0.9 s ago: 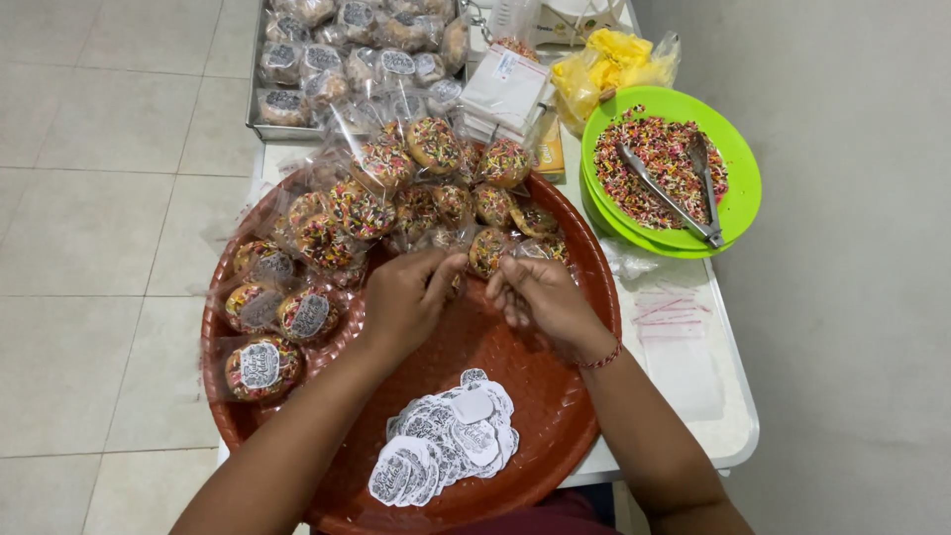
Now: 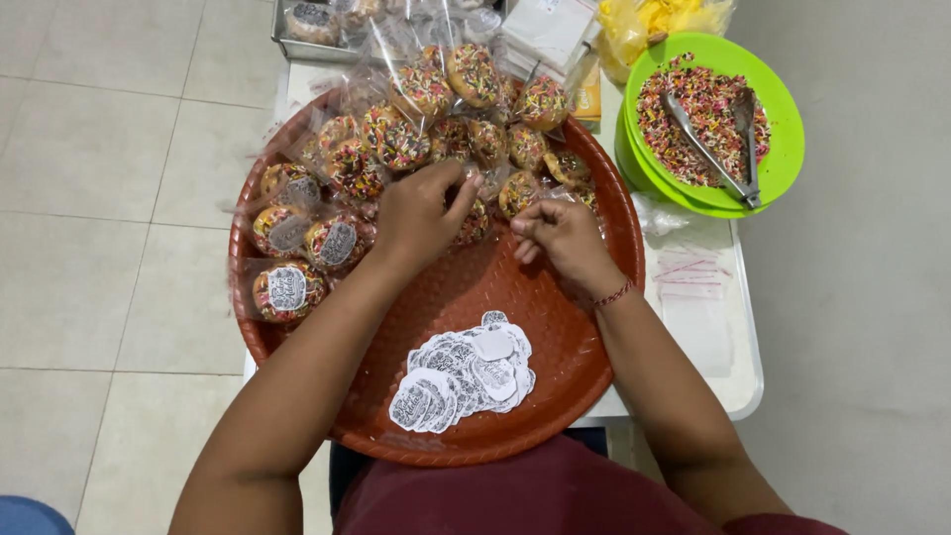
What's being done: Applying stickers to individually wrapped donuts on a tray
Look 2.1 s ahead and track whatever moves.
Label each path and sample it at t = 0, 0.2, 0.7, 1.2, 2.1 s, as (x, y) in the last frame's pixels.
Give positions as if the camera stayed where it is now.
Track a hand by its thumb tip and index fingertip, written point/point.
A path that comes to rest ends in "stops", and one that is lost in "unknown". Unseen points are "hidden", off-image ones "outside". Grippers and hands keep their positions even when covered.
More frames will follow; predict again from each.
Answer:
left hand: (477, 179)/(458, 184) (471, 180)/(454, 183) (452, 192)/(439, 176) (458, 204)/(448, 154) (452, 211)/(429, 212)
right hand: (519, 221)/(514, 226) (516, 217)/(514, 233) (501, 239)/(508, 240) (496, 253)/(506, 241) (482, 237)/(494, 226)

